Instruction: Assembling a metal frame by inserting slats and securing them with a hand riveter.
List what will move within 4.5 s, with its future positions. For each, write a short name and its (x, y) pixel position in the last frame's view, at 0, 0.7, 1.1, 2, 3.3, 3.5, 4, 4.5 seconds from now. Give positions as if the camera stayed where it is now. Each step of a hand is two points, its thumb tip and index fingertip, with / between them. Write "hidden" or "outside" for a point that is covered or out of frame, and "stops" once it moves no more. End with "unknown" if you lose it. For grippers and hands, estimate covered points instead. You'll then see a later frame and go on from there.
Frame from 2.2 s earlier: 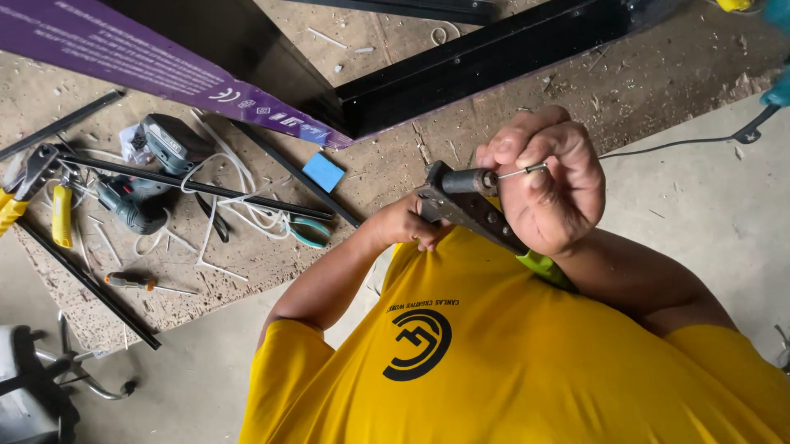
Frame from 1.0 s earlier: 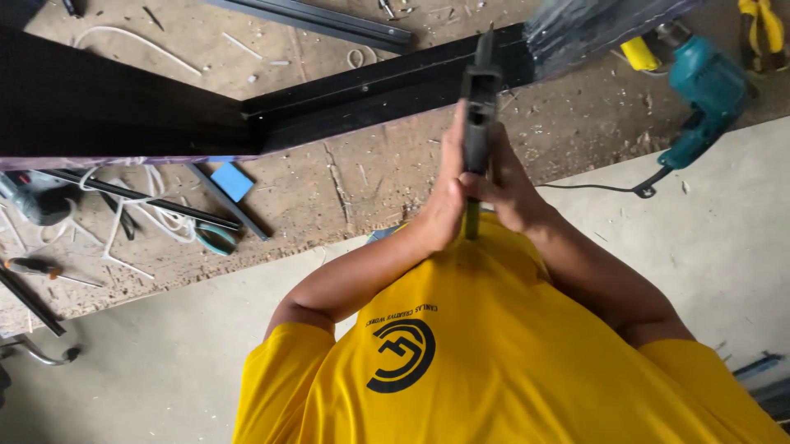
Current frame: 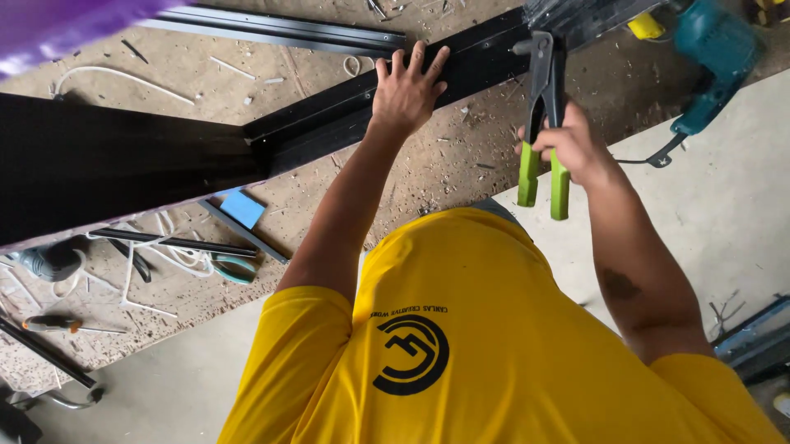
hand riveter with green grips: (544, 113) (528, 91) (538, 85) (577, 59) (543, 90) (535, 90) stops
left hand: (446, 83)/(446, 45) (448, 84)/(449, 44) (450, 84)/(452, 45) (431, 101)/(441, 85) (441, 90)/(442, 84) (439, 91)/(442, 86) (439, 90)/(456, 54) (439, 90)/(455, 56)
right hand: (534, 140)/(533, 107) (528, 118)/(520, 83) (547, 108)/(541, 73) (574, 92)/(564, 53) (546, 116)/(545, 71) (547, 110)/(541, 65) (500, 83)/(523, 93) (496, 87)/(518, 107)

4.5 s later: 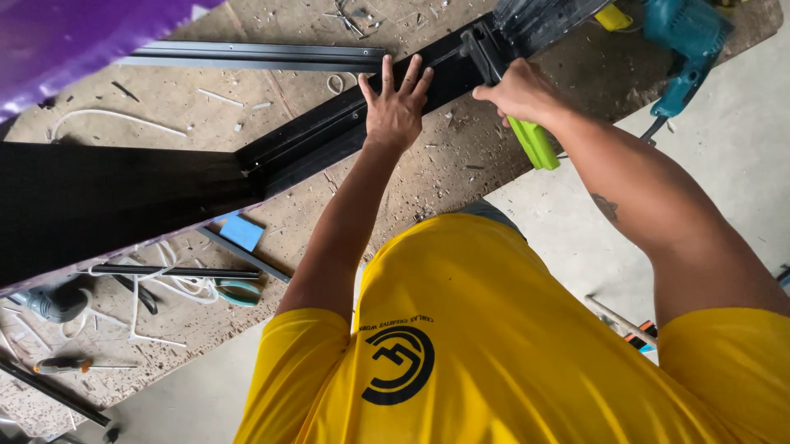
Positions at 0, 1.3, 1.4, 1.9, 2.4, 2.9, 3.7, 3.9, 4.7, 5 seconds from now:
left hand: (419, 101)/(431, 68) (436, 114)/(447, 113) (463, 113)/(490, 120) (495, 98)/(526, 108) (480, 94)/(529, 99) (494, 111)/(517, 127) (511, 95)/(534, 106) (511, 98)/(531, 113) (470, 106)/(518, 92) (514, 98)/(527, 109)
right hand: (473, 94)/(496, 110) (518, 109)/(506, 84) (518, 109)/(506, 88) (476, 88)/(497, 81) (473, 80)/(500, 77) (505, 91)/(515, 83) (482, 85)/(497, 97) (493, 94)/(518, 67) (480, 82)/(505, 84) (480, 88)/(500, 92)

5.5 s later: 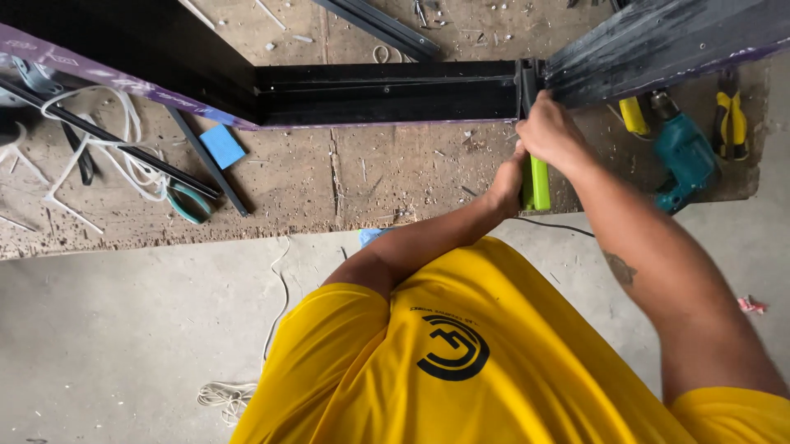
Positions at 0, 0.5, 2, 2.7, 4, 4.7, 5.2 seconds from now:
hand riveter with green grips: (532, 130) (445, 128) (322, 179) (299, 193) outside (401, 5) (401, 5)
small blind rivet: hidden hidden (322, 142) hidden hidden outside outside
left hand: (526, 143)/(544, 162) (431, 218)/(426, 189) (276, 272)/(285, 241) (254, 276)/(267, 246) (363, 109)/(335, 89) (362, 109)/(347, 88) (367, 106)/(347, 89)
right hand: (522, 125)/(548, 103) (478, 137)/(461, 128) (341, 123)/(345, 113) (299, 160)/(301, 130) (393, 24)/outside (258, 84)/(279, 81) (258, 88)/(267, 84)

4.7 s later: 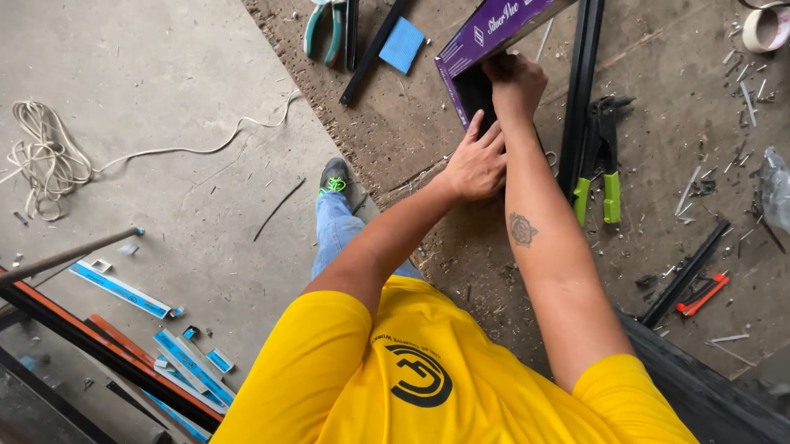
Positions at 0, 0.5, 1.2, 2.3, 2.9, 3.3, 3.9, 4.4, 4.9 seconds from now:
hand riveter with green grips: (600, 154) (600, 154) (600, 154) (600, 154) (600, 154) (600, 154) (600, 154) (604, 156) (631, 134)
left hand: (511, 169)/(523, 146) (514, 172)/(521, 146) (511, 172)/(519, 148) (486, 134)/(476, 89) (485, 134)/(490, 95) (485, 135)/(489, 96) (491, 134)/(502, 100) (491, 142)/(511, 93) (475, 121)/(491, 103)
right hand: (486, 56)/(495, 75) (486, 60)/(493, 67) (494, 63)/(498, 71) (487, 121)/(523, 88) (488, 124)/(503, 87) (487, 124)/(501, 88) (572, 130)/(617, 102) (587, 167)/(631, 143) (624, 151)/(616, 131)

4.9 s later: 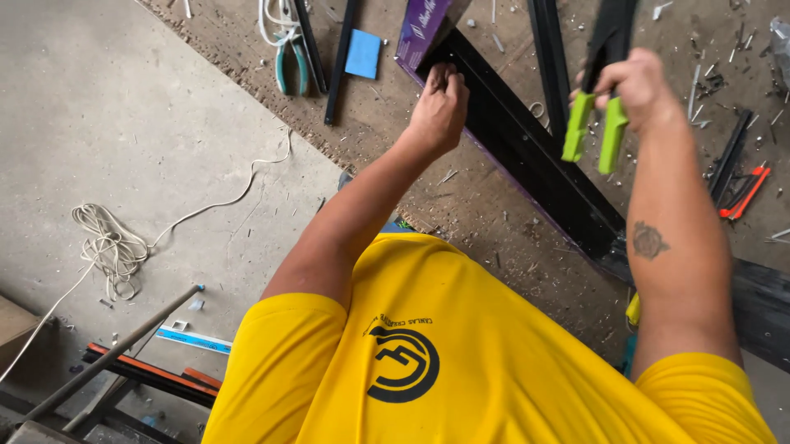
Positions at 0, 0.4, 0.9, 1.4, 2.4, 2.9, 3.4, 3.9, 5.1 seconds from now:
hand riveter with green grips: (605, 68) (507, 98) (504, 95) (503, 91) (494, 102) (501, 102) (505, 100) (479, 104) (486, 89)
left hand: (451, 106)/(461, 85) (454, 114)/(463, 86) (454, 109)/(465, 83) (472, 118)/(508, 137) (497, 116)/(514, 122) (487, 118)/(515, 130) (483, 118)/(502, 137) (462, 106)/(507, 108) (479, 109)/(495, 122)
right hand: (602, 87)/(589, 70) (513, 112)/(490, 89) (503, 111)/(489, 77) (500, 104)/(497, 106) (460, 89)/(482, 102) (468, 99)/(494, 89) (491, 104)/(508, 104) (452, 81)/(472, 92) (465, 69)/(473, 90)

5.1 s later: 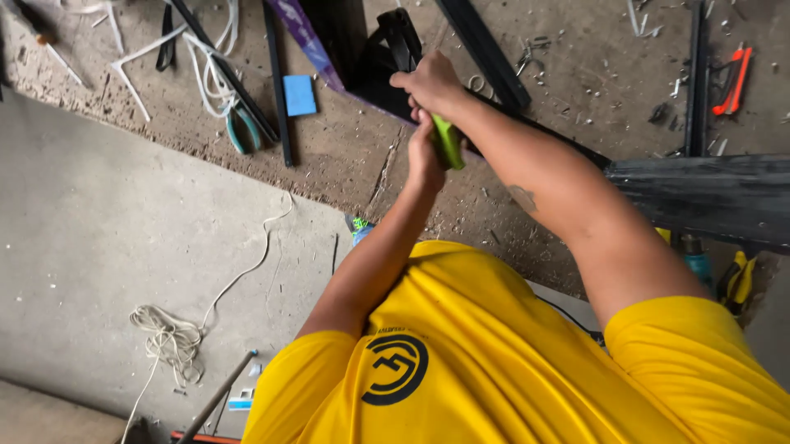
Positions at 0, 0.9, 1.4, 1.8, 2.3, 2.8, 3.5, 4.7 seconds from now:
hand riveter with green grips: (422, 89) (398, 204) (444, 171) (429, 162) (436, 143) (466, 155) (604, 160) (495, 165)
small blind rivet: hidden hidden hidden hidden (527, 119) (547, 138) hidden hidden
left hand: (425, 109)/(446, 115) (364, 239)/(346, 227) (396, 198)/(383, 179) (381, 179)/(371, 160) (383, 154)/(377, 130) (410, 165)/(403, 141) (527, 187)/(522, 174) (478, 182)/(501, 201)
right hand: (392, 79)/(406, 95) (540, 85)/(549, 86) (541, 77)/(542, 82) (544, 79)/(547, 87) (529, 116)/(530, 113) (557, 131)/(559, 133) (612, 171)/(603, 133) (476, 133)/(481, 147)

